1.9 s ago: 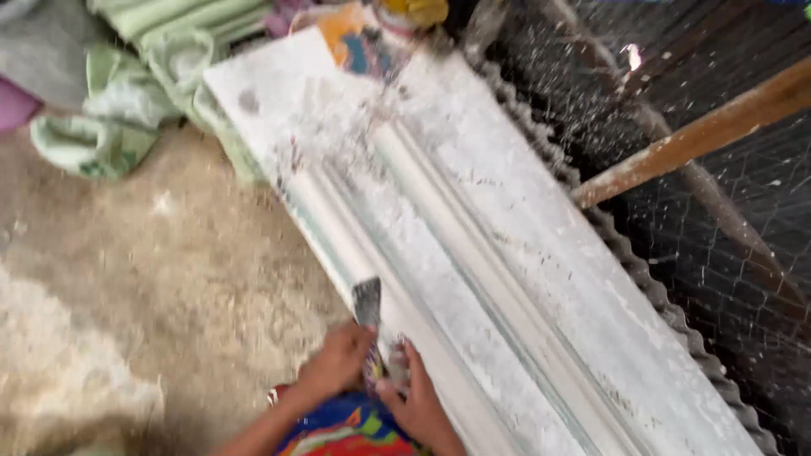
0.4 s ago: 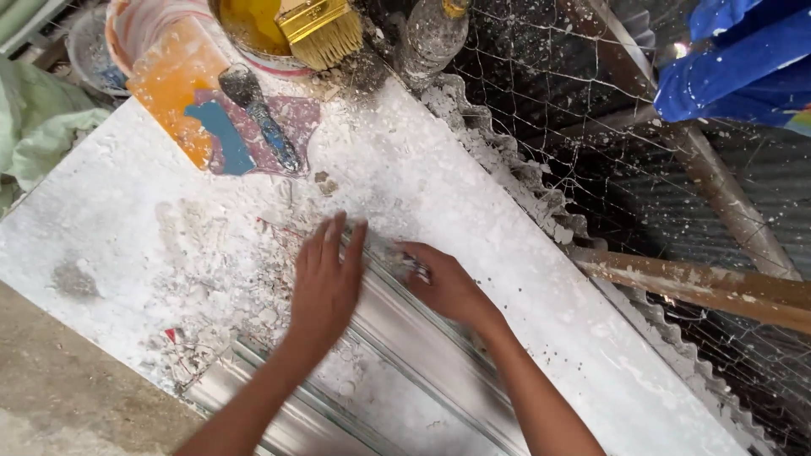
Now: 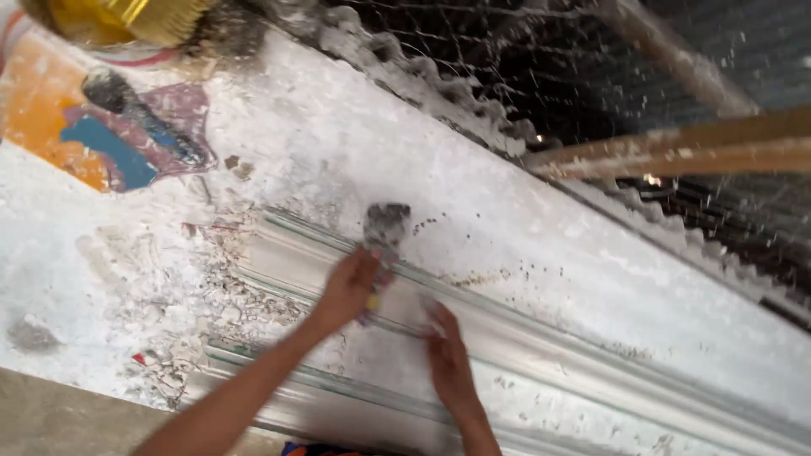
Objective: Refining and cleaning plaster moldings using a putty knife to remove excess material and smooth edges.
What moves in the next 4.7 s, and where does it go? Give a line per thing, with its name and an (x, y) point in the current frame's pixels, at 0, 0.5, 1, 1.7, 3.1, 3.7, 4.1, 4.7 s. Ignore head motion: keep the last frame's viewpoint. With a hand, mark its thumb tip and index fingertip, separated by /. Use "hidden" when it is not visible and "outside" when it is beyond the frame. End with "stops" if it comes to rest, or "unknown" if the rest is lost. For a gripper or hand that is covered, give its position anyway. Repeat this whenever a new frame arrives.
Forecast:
putty knife with purple and yellow handle: (380, 257) (341, 237) (424, 267) (545, 310) (782, 417) (768, 415) outside outside
left hand: (374, 259)/(385, 264) (342, 260)/(362, 247) (441, 291)/(442, 267) (548, 321)/(543, 315) (781, 429)/(779, 427) (766, 423)/(768, 418) outside outside
right hand: (431, 335)/(433, 307) (538, 398)/(595, 399) (537, 397)/(596, 397) (541, 387)/(601, 390) (726, 455)/(776, 455) outside outside outside

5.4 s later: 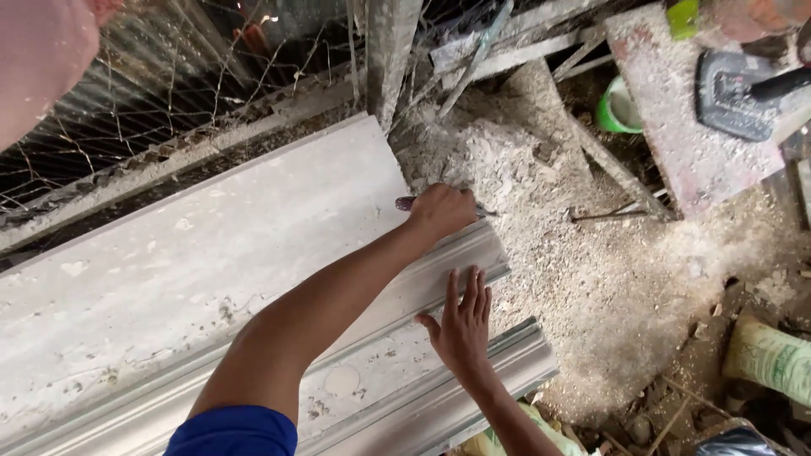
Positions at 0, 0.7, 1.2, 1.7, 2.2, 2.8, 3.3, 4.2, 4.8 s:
putty knife with purple and yellow handle: (446, 206) (389, 192) (124, 321) outside outside outside outside outside outside
left hand: (461, 200)/(456, 209) (392, 199)/(396, 193) (131, 333)/(123, 331) outside outside outside outside outside outside
right hand: (414, 315)/(453, 269) (416, 318)/(455, 272) (429, 303)/(464, 260) (219, 397)/(212, 376) outside outside outside outside outside

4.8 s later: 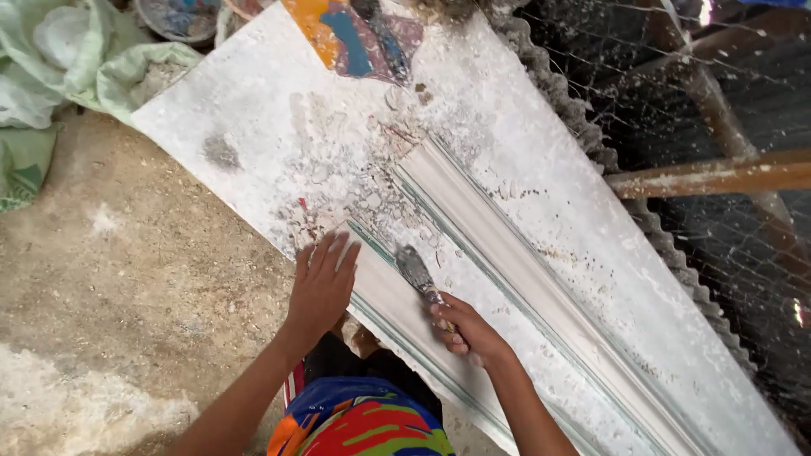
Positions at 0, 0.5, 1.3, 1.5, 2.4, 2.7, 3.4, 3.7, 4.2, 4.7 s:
putty knife with purple and yellow handle: (430, 294) (431, 299) (384, 267) (382, 313) (420, 264) (414, 273) (475, 327) (408, 252) (526, 374) (516, 384)
left hand: (355, 266)/(359, 244) (354, 281)/(365, 264) (375, 297)/(375, 277) (388, 324)/(394, 315) (412, 272)/(430, 276) (394, 275)/(422, 290) (459, 327)/(480, 341) (385, 255)/(413, 252) (520, 372)/(532, 380) (502, 382)/(519, 395)
right hand: (433, 309)/(425, 298) (431, 305)/(426, 296) (377, 308)/(387, 279) (369, 375)/(383, 317) (481, 384)/(521, 410) (483, 385)/(523, 414) (482, 384)/(522, 420) (488, 384)/(522, 418) (487, 383)/(522, 418) (487, 401)/(524, 418)

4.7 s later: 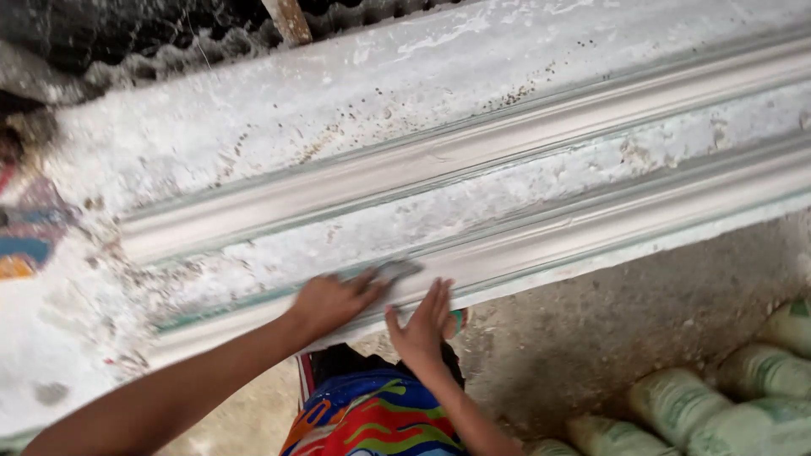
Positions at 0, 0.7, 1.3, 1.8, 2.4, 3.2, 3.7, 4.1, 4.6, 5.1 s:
putty knife with purple and yellow handle: (367, 281) (341, 273) (459, 245) (422, 262) (518, 230) (524, 229) (686, 175) (558, 206) (777, 155) (632, 208)
left hand: (352, 295)/(381, 284) (326, 293)/(338, 274) (443, 267)/(474, 252) (397, 277)/(434, 268) (498, 242)/(529, 236) (519, 236)/(523, 226) (679, 193)/(697, 178) (552, 221)/(554, 204) (765, 162)/(778, 147) (606, 233)/(644, 207)
right hand: (385, 310)/(439, 279) (576, 235)/(633, 221) (592, 235)/(632, 225) (606, 231)/(634, 223) (631, 235)/(641, 222) (745, 196)/(772, 181) (746, 191)/(765, 180) (763, 193)/(771, 182) (785, 204)/(777, 184) outside

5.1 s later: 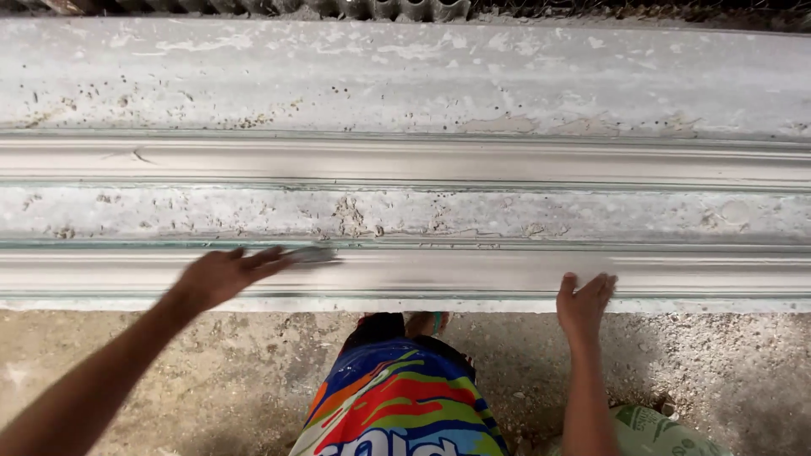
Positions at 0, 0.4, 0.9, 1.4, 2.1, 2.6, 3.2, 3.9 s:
putty knife with purple and yellow handle: (281, 260) (372, 257) (297, 257) (476, 255) (441, 244) (572, 251) (642, 264) (523, 244)
left hand: (236, 275)/(289, 261) (348, 263)/(380, 261) (260, 268)/(298, 257) (457, 264)/(483, 262) (429, 255)/(440, 239) (543, 265)/(575, 252) (627, 272)/(651, 270) (511, 256)/(526, 237)
right hand: (565, 274)/(603, 275) (556, 270)/(597, 273) (554, 281)/(596, 281) (560, 275)/(597, 277) (567, 271)/(595, 277) (679, 285)/(697, 274) (682, 279)/(733, 274) (711, 273)/(734, 272)

